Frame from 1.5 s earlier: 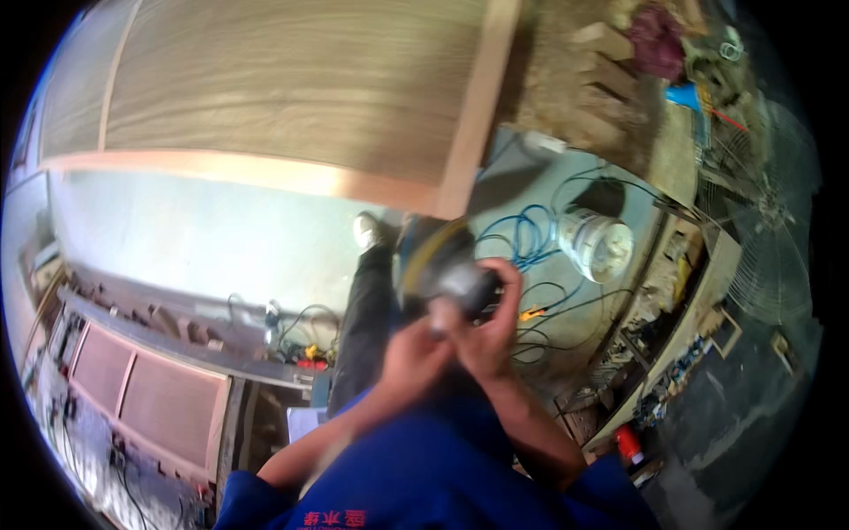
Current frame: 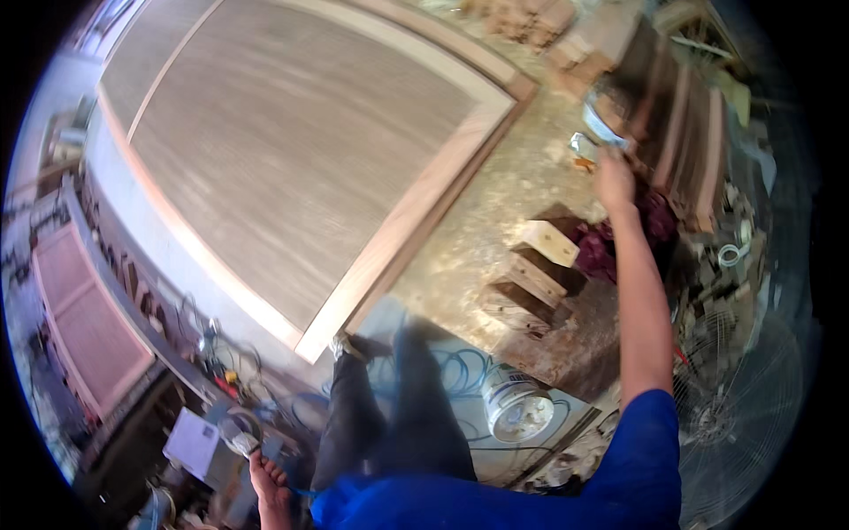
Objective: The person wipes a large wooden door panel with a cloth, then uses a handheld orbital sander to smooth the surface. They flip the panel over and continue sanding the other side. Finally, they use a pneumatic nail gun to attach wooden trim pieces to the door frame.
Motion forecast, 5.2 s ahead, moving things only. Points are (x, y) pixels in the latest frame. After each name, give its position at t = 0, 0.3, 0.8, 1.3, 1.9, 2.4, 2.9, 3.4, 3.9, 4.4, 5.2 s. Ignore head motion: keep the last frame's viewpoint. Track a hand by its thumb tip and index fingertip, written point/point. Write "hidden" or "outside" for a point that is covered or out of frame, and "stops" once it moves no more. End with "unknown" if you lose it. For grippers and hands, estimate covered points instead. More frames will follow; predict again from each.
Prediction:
orbital sander with yellow pad: (240, 432) (255, 431) (263, 420) (271, 423) (273, 418) (256, 411) (319, 384) (345, 352) (243, 357) (95, 200) (92, 106)
wooden-handled putty knife: (586, 150) (471, 268) (324, 322) (315, 336) (320, 334) (368, 315) hidden hidden hidden hidden hidden
left hand: (253, 450)/(260, 467) (274, 447)/(279, 460) (281, 446)/(282, 458) (290, 448)/(291, 460) (296, 444)/(295, 456) (279, 448)/(282, 466) (325, 441)/(328, 438) (305, 436)/(306, 418) (193, 362)/(196, 353) (112, 274)/(117, 271) (73, 179)/(77, 179)
right hand: (596, 162)/(595, 149) (485, 276)/(484, 260) (342, 308)/(326, 309) (329, 323)/(317, 323) (332, 318)/(324, 319) (371, 319)/(375, 319) (384, 362)/(411, 310) (351, 365)/(348, 343) (248, 367)/(240, 334) (96, 213)/(94, 188) (92, 112)/(93, 97)

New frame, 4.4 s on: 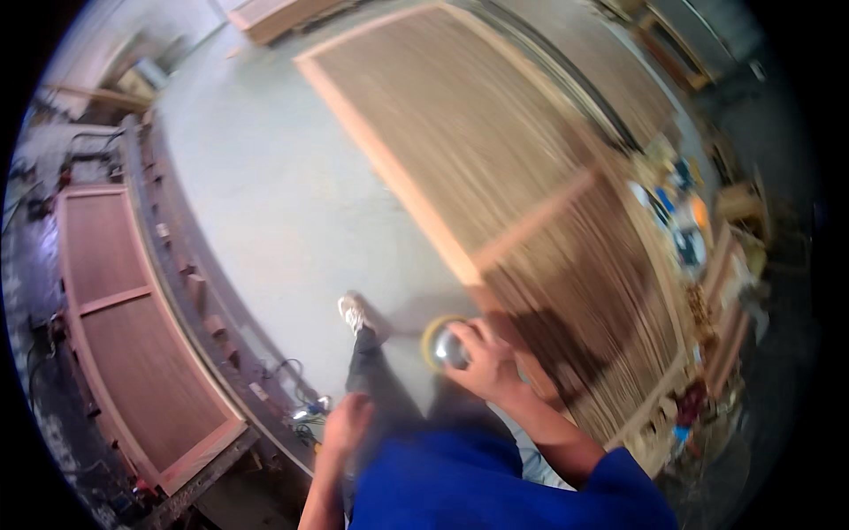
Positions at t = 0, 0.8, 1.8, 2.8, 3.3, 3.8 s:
orbital sander with yellow pad: (448, 344) (302, 99) hidden hidden (416, 16) (449, 7)
left hand: (371, 406)/(367, 398) (221, 188)/(222, 189) (229, 98)/(231, 101) (255, 88)/(255, 94) (379, 40)/(381, 45) (388, 33)/(387, 43)
right hand: (448, 363)/(453, 329) (299, 110)/(308, 87) (274, 88)/(292, 74) (343, 49)/(360, 38) (411, 20)/(425, 13) (444, 10)/(455, 4)

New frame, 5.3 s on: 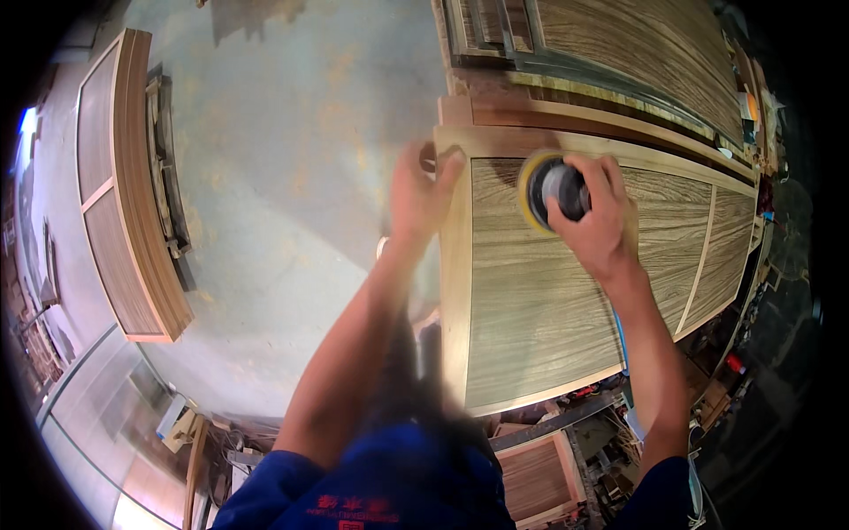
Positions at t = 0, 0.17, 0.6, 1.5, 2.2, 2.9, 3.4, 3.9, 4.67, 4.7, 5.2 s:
orbital sander with yellow pad: (553, 191) (528, 210) (440, 256) (635, 424) (714, 347) (746, 242) (762, 234) stops
wooden-handled putty knife: hidden hidden hidden hidden hidden hidden (742, 220) (749, 213) (713, 187) stops
left hand: (452, 163)/(433, 156) (440, 160)/(435, 157) (357, 268)/(368, 262) (670, 239)/(680, 216) (690, 197)/(691, 173) (729, 219)/(732, 204) (728, 222)/(733, 206) (733, 228)/(732, 211) (705, 232)/(701, 217) stops
right hand: (552, 200)/(564, 161) (529, 219)/(540, 180) (439, 281)/(442, 238) (634, 426)/(644, 414) (715, 352)/(720, 339) (748, 244)/(753, 236) (744, 229)/(745, 223) (750, 218)/(750, 216) (717, 191)/(717, 187) stops

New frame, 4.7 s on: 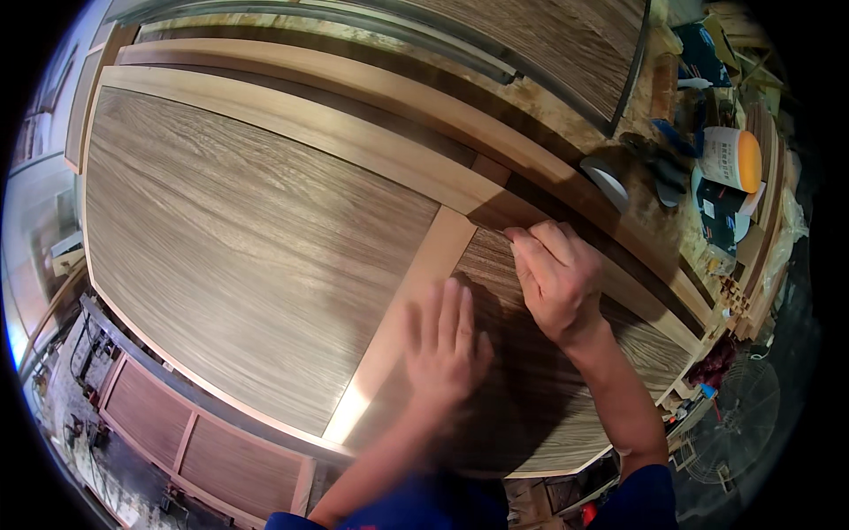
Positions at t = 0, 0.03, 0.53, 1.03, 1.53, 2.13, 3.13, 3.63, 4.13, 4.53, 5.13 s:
wooden-handled putty knife: (504, 232) (503, 230) (480, 221) hidden hidden hidden hidden hidden hidden hidden (586, 414)
dark nail gun: hidden hidden hidden hidden hidden hidden (658, 437) (654, 402) (658, 401) (664, 411) (670, 405)
curled white sanding disc: (605, 183) (605, 183) (605, 183) (605, 183) (605, 183) (605, 183) (605, 183) (605, 183) (599, 104) (589, 54) (623, 89)
left hand: (477, 331)/(463, 289) (477, 331)/(463, 290) (475, 333)/(465, 293) (461, 322)/(449, 278) (454, 293)/(433, 255) (638, 396)/(651, 375) (631, 393)/(651, 375) (618, 303)/(634, 280) (580, 79)/(572, 51) (587, 70)/(579, 58) (579, 425)/(582, 420)
right hand: (524, 250)/(519, 235) (523, 250)/(518, 234) (511, 251)/(505, 232) (608, 249)/(613, 237) (616, 446)/(615, 444) (684, 392)/(696, 385) (650, 442)/(648, 442) (638, 415)/(646, 408) (642, 413)/(654, 406) (654, 412)/(662, 401) (655, 415)/(666, 413)

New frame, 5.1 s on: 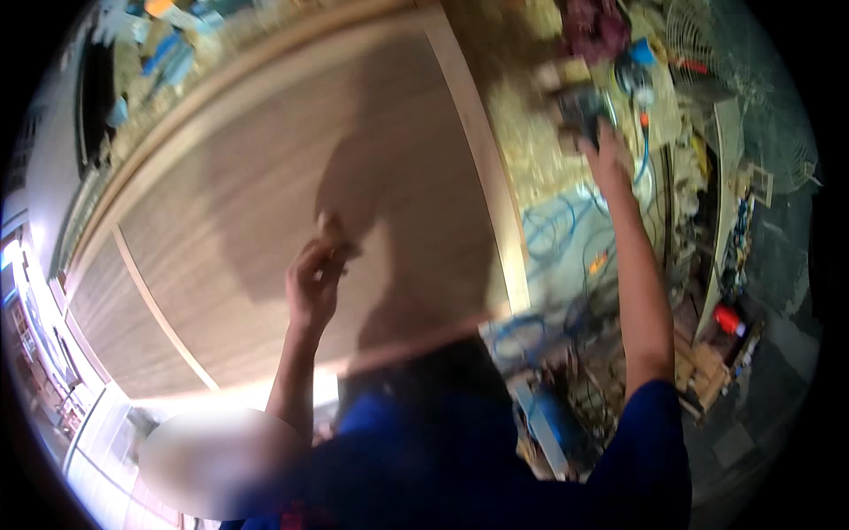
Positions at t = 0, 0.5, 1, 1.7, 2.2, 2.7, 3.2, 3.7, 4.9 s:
wooden-handled putty knife: (333, 235) (529, 284) (505, 127) (482, 111) (506, 116) (500, 333) (495, 329) (469, 317) (135, 185)
dark nail gun: (584, 113) (592, 132) stops
left hand: (340, 252)/(341, 243) (492, 315)/(502, 292) (361, 118)/(339, 78) (349, 106)/(335, 64) (348, 87)/(335, 52) (347, 86)/(332, 54) (353, 92)/(342, 55) (341, 203)/(314, 167) (204, 319)/(180, 293)
right hand: (586, 145)/(601, 127) (508, 297)/(505, 288) (477, 127)/(483, 137) (461, 106)/(468, 113) (469, 147)/(472, 144) (497, 326)/(496, 325) (496, 324)/(497, 325) (464, 319)/(468, 321) (135, 203)/(140, 191)

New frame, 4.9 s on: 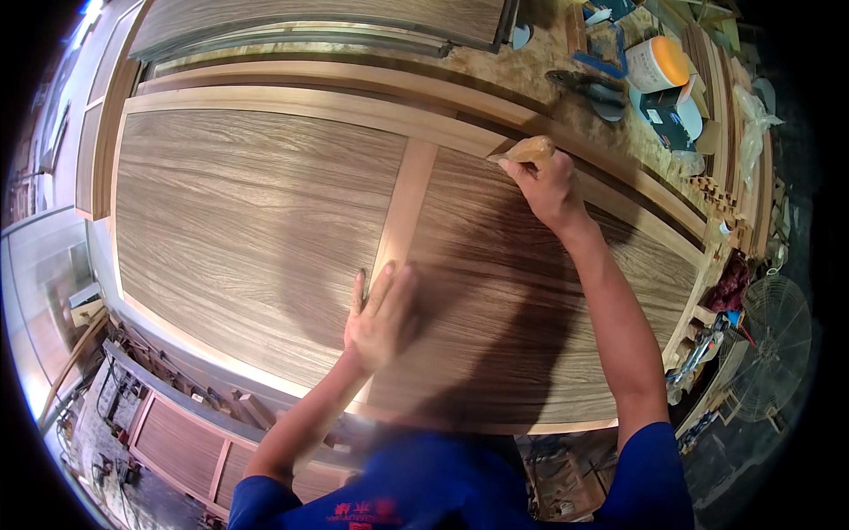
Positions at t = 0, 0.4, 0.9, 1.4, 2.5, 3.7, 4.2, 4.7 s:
wooden-handled putty knife: (525, 151) (535, 154) (454, 230) (447, 232) (529, 81) (519, 320) (590, 380) (680, 350)
left hand: (412, 322)/(413, 278) (411, 322)/(410, 278) (405, 313)/(408, 272) (404, 314)/(407, 274) (415, 291)/(415, 257) (407, 303)/(407, 265) (378, 283)/(355, 250) (347, 223)/(291, 235)
right hand: (501, 161)/(514, 156) (503, 169)/(507, 158) (432, 221)/(435, 216) (427, 225)/(429, 220) (503, 110)/(513, 101) (495, 320)/(498, 306) (580, 373)/(589, 363) (673, 341)/(683, 340)

